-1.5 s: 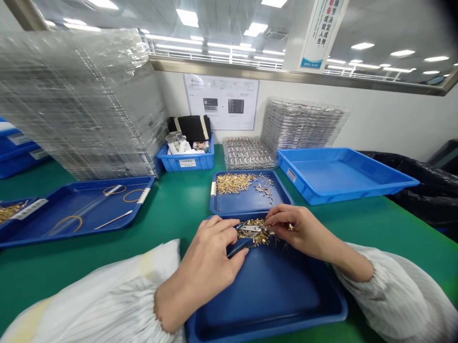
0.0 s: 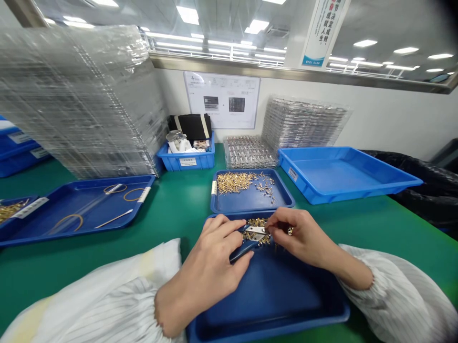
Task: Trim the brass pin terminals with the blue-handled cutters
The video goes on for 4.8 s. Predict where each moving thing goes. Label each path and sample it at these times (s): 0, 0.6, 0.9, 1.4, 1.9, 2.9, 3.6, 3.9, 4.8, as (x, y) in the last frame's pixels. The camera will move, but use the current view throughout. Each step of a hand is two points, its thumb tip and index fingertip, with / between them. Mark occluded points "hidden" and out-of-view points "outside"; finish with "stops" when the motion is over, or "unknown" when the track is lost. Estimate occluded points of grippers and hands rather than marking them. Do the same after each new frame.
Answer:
blue-handled cutters: (245, 239) (247, 245) (248, 245) (236, 225) (239, 231) (243, 242) (246, 237) (246, 241) (242, 236)
bunch of brass pin terminals: (283, 231) (285, 235) (283, 232) (261, 233) (261, 234) (279, 231) (283, 230) (287, 229) (272, 234)
left hand: (248, 250)/(241, 259) (251, 258)/(242, 263) (251, 256)/(244, 262) (239, 234)/(232, 242) (240, 242)/(231, 248) (247, 254)/(239, 257) (250, 247)/(242, 256) (250, 253)/(240, 259) (245, 248)/(237, 254)
right hand: (275, 230)/(270, 235) (279, 238)/(276, 242) (273, 237)/(275, 242) (265, 240)/(259, 233) (269, 233)/(263, 233) (275, 226)/(272, 231) (275, 224)/(273, 230) (277, 232)/(274, 236) (277, 216)/(271, 217)

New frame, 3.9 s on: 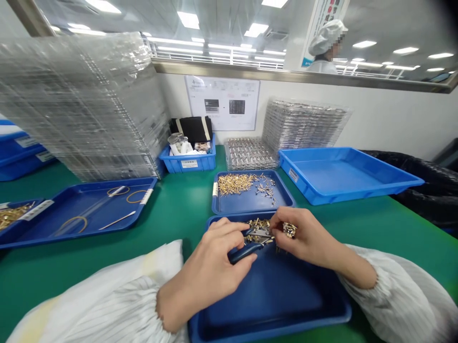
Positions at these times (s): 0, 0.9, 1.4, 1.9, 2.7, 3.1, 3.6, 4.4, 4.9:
blue-handled cutters: (248, 242) (243, 237) (243, 238) (244, 239) (245, 240) (246, 240) (249, 237) (248, 243) (240, 230)
bunch of brass pin terminals: (288, 230) (273, 235) (272, 235) (274, 235) (278, 234) (283, 234) (284, 235) (286, 231) (265, 235)
left hand: (252, 254)/(241, 260) (246, 249)/(239, 255) (246, 249)/(238, 255) (246, 251)/(238, 256) (249, 252)/(241, 259) (249, 252)/(242, 257) (252, 247)/(244, 256) (250, 253)/(243, 259) (242, 240)/(235, 247)
right hand: (278, 232)/(275, 237) (278, 217)/(272, 218) (276, 223)/(277, 229) (278, 230)/(274, 230) (272, 229)/(267, 235) (274, 231)/(267, 235) (278, 224)/(279, 230) (276, 226)/(273, 230) (271, 227)/(268, 232)

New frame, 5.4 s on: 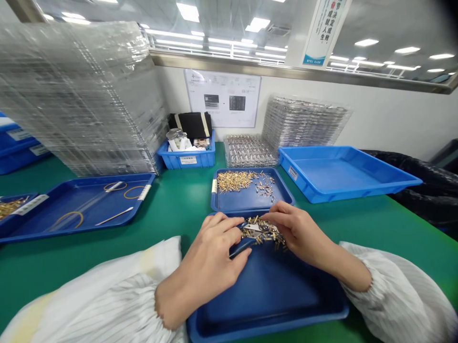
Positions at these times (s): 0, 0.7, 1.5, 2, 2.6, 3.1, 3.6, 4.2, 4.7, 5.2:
blue-handled cutters: (243, 235) (245, 236) (248, 233) (249, 242) (222, 210) (216, 206) (220, 205) (228, 209) (238, 210) (244, 226)
bunch of brass pin terminals: (268, 232) (277, 232) (281, 234) (281, 234) (244, 242) (264, 241) (285, 240) (285, 240) (279, 239) (281, 229)
left hand: (246, 248)/(239, 254) (248, 246)/(241, 251) (252, 244)/(242, 251) (251, 254)/(246, 255) (227, 216)/(218, 224) (222, 211)/(212, 220) (220, 211)/(212, 220) (230, 216)/(220, 223) (239, 220)/(229, 225) (245, 235)/(237, 242)
right hand: (275, 221)/(259, 222) (272, 225)/(264, 227) (275, 220)/(276, 226) (275, 236)/(274, 240) (257, 228)/(245, 225) (253, 233)/(248, 233) (228, 230)/(221, 229) (275, 225)/(266, 220) (270, 222)/(263, 228) (275, 216)/(268, 221)

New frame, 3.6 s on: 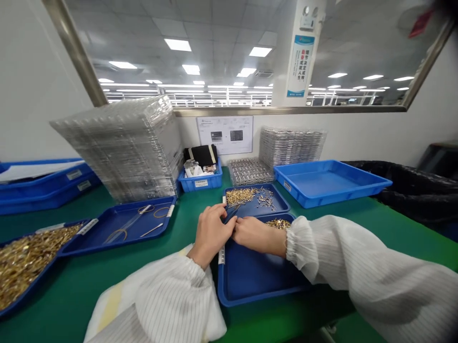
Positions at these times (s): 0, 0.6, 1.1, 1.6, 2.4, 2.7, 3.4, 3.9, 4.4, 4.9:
blue-handled cutters: (232, 212) (238, 214) (246, 216) (251, 226) (252, 228) (254, 226) (256, 233) (251, 225) (253, 231) (254, 230)
left hand: (232, 217)/(227, 224) (240, 220)/(233, 226) (247, 223)/(240, 227) (252, 233)/(247, 238) (253, 235)/(249, 238) (254, 232)/(251, 236) (256, 239)/(254, 240) (253, 232)/(247, 238) (255, 239)/(250, 241) (255, 237)/(250, 240)
right hand: (239, 234)/(233, 234) (276, 226)/(268, 223) (271, 224)/(266, 230) (274, 218)/(269, 221) (272, 220)/(267, 225) (276, 221)/(275, 226) (276, 231)/(274, 233) (278, 210)/(272, 207) (272, 221)/(270, 226) (274, 223)/(270, 228)

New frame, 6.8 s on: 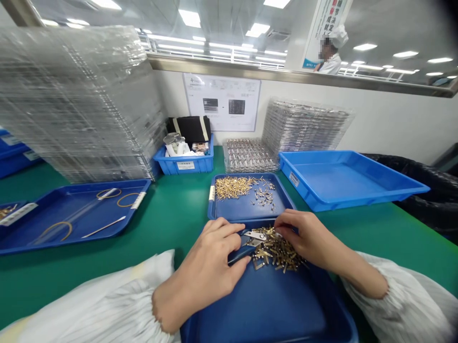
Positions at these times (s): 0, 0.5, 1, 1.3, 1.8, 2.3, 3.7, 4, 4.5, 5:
bunch of brass pin terminals: (278, 250) (279, 250) (278, 250) (284, 245) (286, 240) (288, 241) (271, 248) (276, 250) stops
left hand: (246, 257)/(236, 263) (249, 258)/(241, 262) (247, 257)/(241, 260) (248, 257)/(241, 262) (250, 254)/(242, 261) (251, 262)/(241, 267) (243, 247)/(233, 256) (244, 249)/(234, 257) (245, 251)/(235, 258) (248, 257)/(239, 263)
right hand: (281, 227)/(276, 235) (274, 235)/(269, 242) (274, 230)/(267, 228) (272, 235)/(268, 242) (277, 233)/(275, 240) (279, 243)/(276, 247) (278, 244)/(271, 242) (275, 232)/(273, 235) (272, 232)/(280, 233) (274, 228)/(269, 234)

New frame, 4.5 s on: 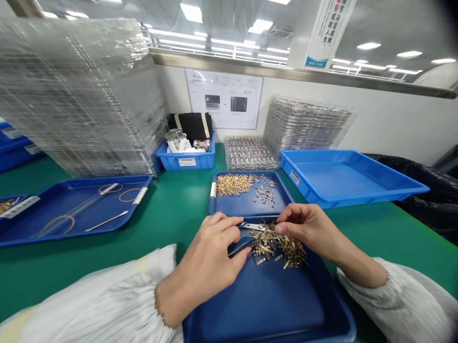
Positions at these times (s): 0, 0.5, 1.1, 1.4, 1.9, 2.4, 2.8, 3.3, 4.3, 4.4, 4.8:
blue-handled cutters: (244, 235) (247, 241) (246, 241) (248, 239) (250, 246) (249, 244) (238, 227) stops
bunch of brass pin terminals: (279, 246) (280, 247) (282, 245) (287, 239) (288, 239) (286, 240) (265, 246) (270, 242) (281, 233) stops
left hand: (246, 246)/(236, 253) (249, 253)/(240, 258) (249, 250)/(243, 257) (251, 249)/(244, 256) (253, 258)/(242, 263) (252, 255)/(242, 260) (240, 235)/(229, 244) (241, 236)/(230, 244) (238, 234)/(229, 244) stops
right hand: (273, 229)/(281, 229) (275, 225)/(269, 231) (275, 230)/(268, 236) (279, 231)/(278, 238) (280, 240)/(278, 244) (273, 234)/(275, 240) (261, 267)/(247, 252) (265, 250)/(254, 236) (257, 255)/(241, 241) (255, 256)/(242, 240) (258, 260)/(245, 261)

